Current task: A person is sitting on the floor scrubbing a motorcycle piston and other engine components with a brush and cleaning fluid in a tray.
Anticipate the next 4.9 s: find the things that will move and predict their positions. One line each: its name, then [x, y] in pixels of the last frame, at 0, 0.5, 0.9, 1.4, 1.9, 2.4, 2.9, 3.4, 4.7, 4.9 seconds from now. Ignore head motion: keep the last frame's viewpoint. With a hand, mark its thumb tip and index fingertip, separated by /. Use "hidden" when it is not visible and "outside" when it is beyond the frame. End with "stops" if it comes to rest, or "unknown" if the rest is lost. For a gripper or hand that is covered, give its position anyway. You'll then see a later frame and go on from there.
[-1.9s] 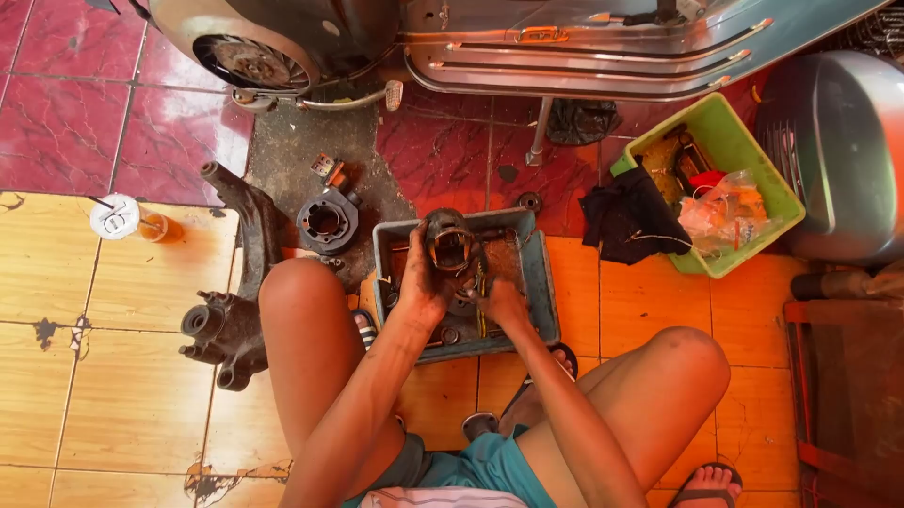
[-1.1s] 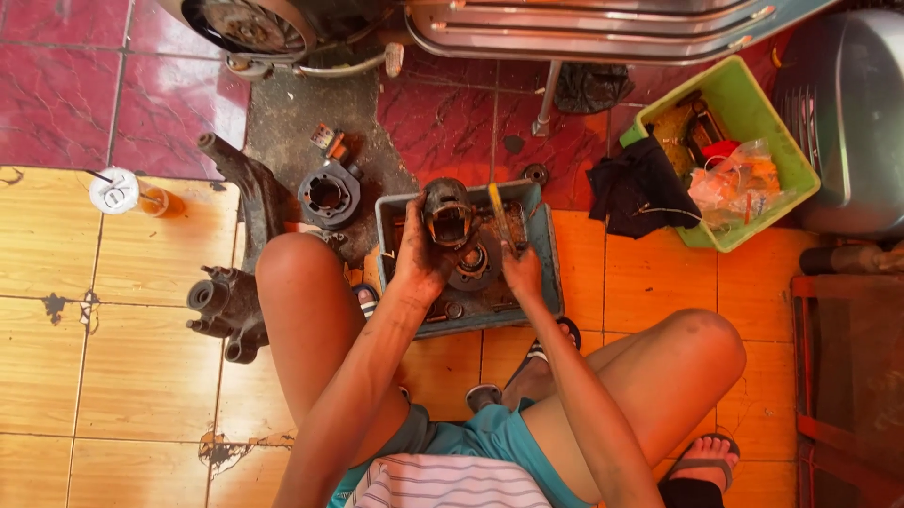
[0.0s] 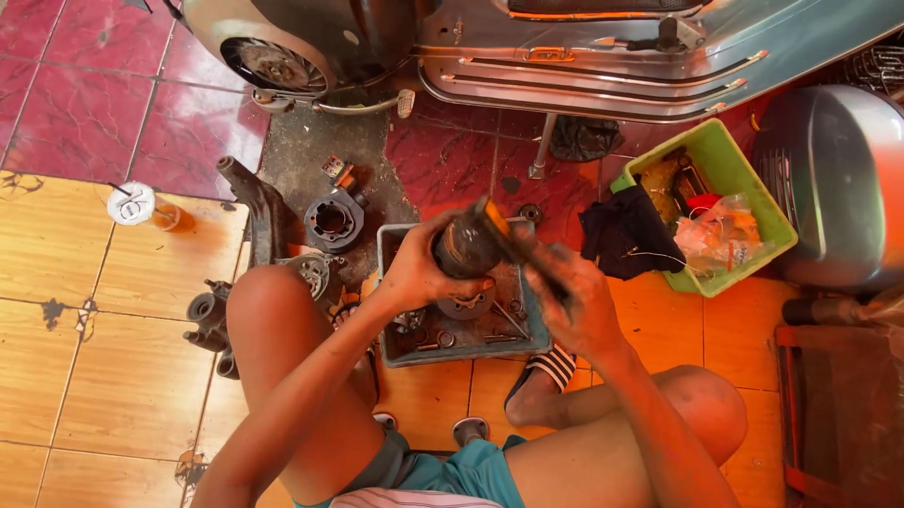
dirty metal piston: [468, 247] [462, 260] [458, 256] [453, 257] [456, 254] [448, 248] [458, 248] [455, 248] [447, 242] [449, 237]
yellow-handled scrub brush: [523, 250] [502, 254] [480, 278] [492, 264] [495, 241] [491, 250] [492, 235] [492, 239] [482, 240] [485, 234]
left hand: [484, 292]/[477, 223] [475, 285]/[474, 232] [473, 280]/[470, 230] [474, 276]/[466, 229] [470, 282]/[462, 231] [472, 277]/[456, 223] [431, 227]/[458, 224] [429, 227]/[455, 229] [435, 217]/[457, 225] [426, 209]/[454, 209]
right hand: [524, 271]/[512, 244] [506, 278]/[496, 259] [491, 293]/[472, 282] [494, 278]/[482, 271] [498, 267]/[488, 251] [499, 269]/[491, 258] [501, 263]/[492, 235] [502, 264]/[493, 248] [487, 266]/[481, 243] [492, 255]/[485, 234]

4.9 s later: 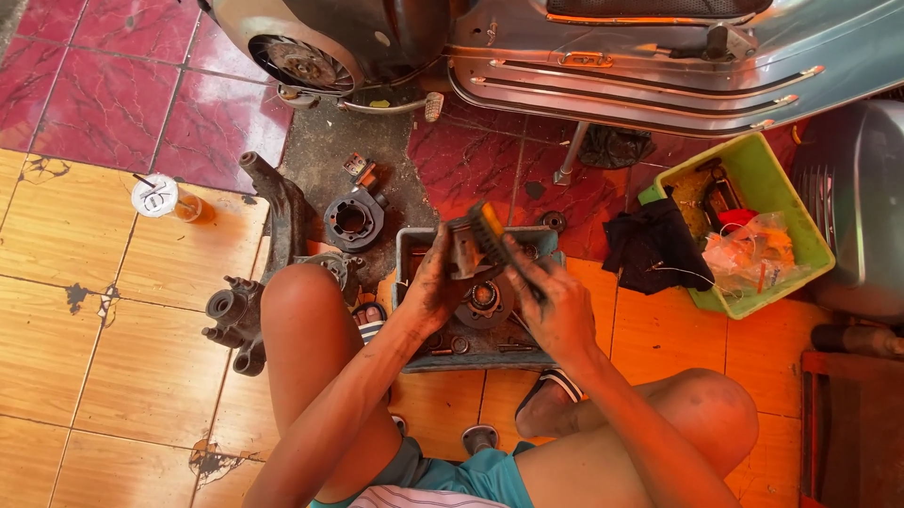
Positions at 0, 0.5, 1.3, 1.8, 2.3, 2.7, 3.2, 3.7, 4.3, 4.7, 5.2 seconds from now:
dirty metal piston: [469, 248] [463, 242] [452, 233] [459, 239] [476, 236] [477, 238] [462, 217] [467, 253] [496, 278] [495, 266] [492, 256]
yellow-handled scrub brush: [508, 250] [513, 245] [509, 247] [490, 290] [487, 290] [478, 282] [489, 337] stops
left hand: [447, 220]/[475, 219] [454, 244]/[468, 241] [445, 221]/[430, 232] [453, 226]/[446, 235] [466, 232]/[471, 236] [488, 239]/[469, 233] [442, 205]/[450, 203] [485, 258]/[472, 216] [492, 317]/[473, 209] [500, 326]/[468, 199] [498, 284]/[481, 215]
right hand: [513, 270]/[506, 247] [521, 268]/[514, 241] [512, 269]/[518, 244] [489, 327]/[498, 291] [479, 323]/[495, 284] [473, 289]/[503, 262] [499, 169]/[490, 161] [491, 248]/[489, 232] [486, 316]/[495, 246] [496, 304]/[524, 246] [510, 290]/[528, 242]

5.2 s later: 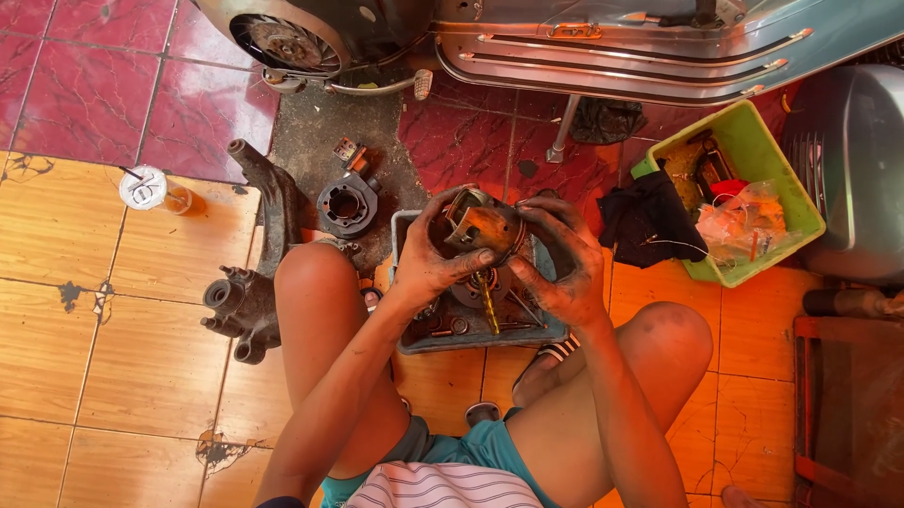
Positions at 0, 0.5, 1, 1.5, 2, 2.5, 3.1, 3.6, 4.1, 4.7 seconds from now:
dirty metal piston: [483, 226] [476, 219] [474, 220] [471, 219] [466, 216] [473, 227] [470, 253] [473, 257] [470, 257] [458, 252]
left hand: [491, 254]/[471, 186] [489, 245]/[464, 194] [490, 235]/[465, 198] [489, 232]/[466, 199] [473, 204]/[474, 220] [478, 205]/[475, 224] [485, 211]/[483, 214] [478, 218]/[477, 222] [475, 214]/[479, 220] [464, 207]/[467, 216]
right hand: [502, 259]/[519, 209] [504, 247]/[512, 210] [508, 238]/[511, 206] [508, 239]/[505, 207] [491, 237]/[496, 214] [492, 227]/[496, 232] [482, 242]/[484, 243] [481, 231]/[489, 230] [480, 241]/[482, 234] [472, 256]/[474, 235]

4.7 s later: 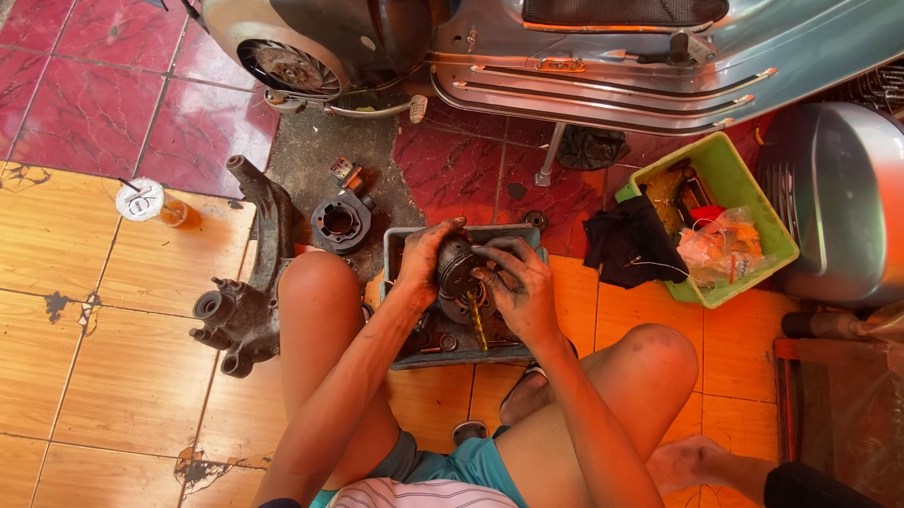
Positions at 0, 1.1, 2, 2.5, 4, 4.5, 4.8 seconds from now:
dirty metal piston: [458, 265] [477, 270] [475, 281] [475, 276] [473, 270] [429, 248] [405, 238]
left hand: [463, 223]/[466, 232] [480, 240]/[484, 246] [479, 246]/[482, 254] [474, 243]/[476, 253] [462, 234]/[461, 249] [419, 216]/[419, 226] [388, 209]/[391, 222]
right hand: [471, 268]/[473, 248] [496, 252]/[501, 248] [490, 266]/[495, 268] [495, 261]/[501, 259] [492, 263]/[498, 257] [516, 242]/[521, 240] [488, 275]/[489, 272]

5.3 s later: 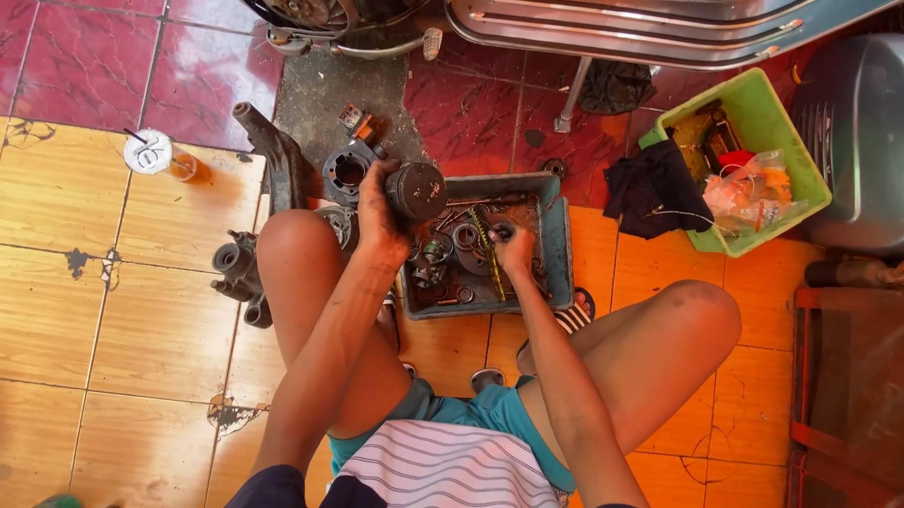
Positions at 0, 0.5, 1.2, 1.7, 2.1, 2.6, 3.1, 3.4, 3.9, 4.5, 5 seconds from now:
dirty metal piston: [415, 192] [425, 192] [431, 190] [455, 190] [446, 193] [449, 192] [444, 187] [444, 186] [453, 179] [451, 193] [459, 216]
left hand: [391, 159]/[399, 170] [404, 158]/[409, 169] [409, 159]/[415, 166] [435, 156]/[441, 163] [449, 160]/[454, 163] [446, 150]/[451, 162] [436, 145]/[444, 160] [435, 144]/[446, 159] [444, 143]/[450, 157] [445, 148]/[455, 162] [477, 177]/[479, 184]
right hand: [490, 229]/[493, 225] [490, 225]/[491, 224] [493, 210]/[503, 204] [478, 171]/[464, 144] [463, 229]/[477, 172] [467, 221]/[477, 192] [463, 220]/[473, 200] [466, 213]/[473, 197] [483, 200]/[489, 184] [470, 218]/[474, 179] [492, 210]/[488, 211]

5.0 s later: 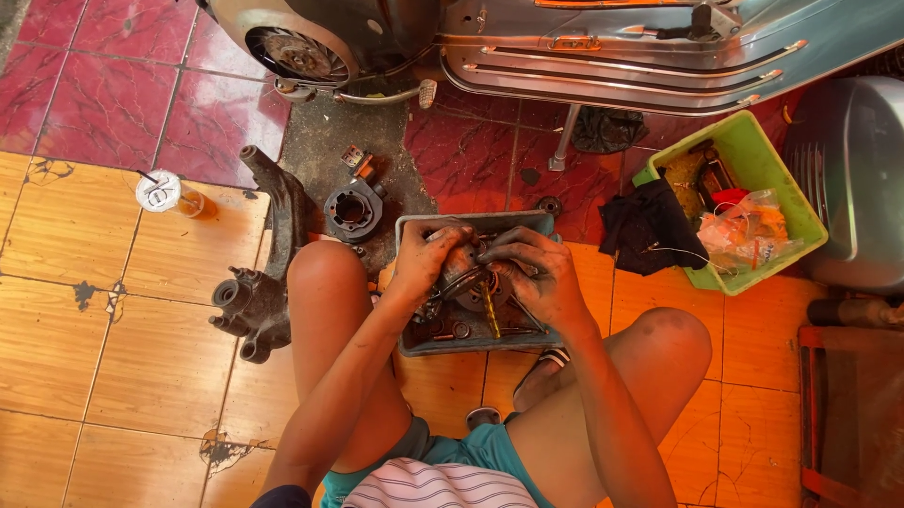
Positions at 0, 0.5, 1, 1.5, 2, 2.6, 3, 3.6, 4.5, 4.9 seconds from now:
dirty metal piston: [458, 264] [459, 261] [462, 258] [462, 259] [459, 256] [466, 219] [489, 226] stops
left hand: [477, 227]/[479, 233] [470, 239]/[466, 252] [471, 238]/[466, 253] [467, 238]/[463, 256] [459, 227]/[464, 252] [450, 193]/[456, 198] [492, 223]/[471, 202] [470, 203]/[474, 209] [519, 240]/[501, 205] [517, 249]/[503, 203]
right hand: [488, 261]/[484, 262] [492, 268]/[480, 261] [495, 276]/[478, 251] [492, 283]/[474, 258] [492, 276]/[471, 257] [489, 229]/[498, 230] [525, 213]/[528, 216] [521, 207]/[526, 213] [524, 207]/[523, 215] [533, 201]/[528, 210]

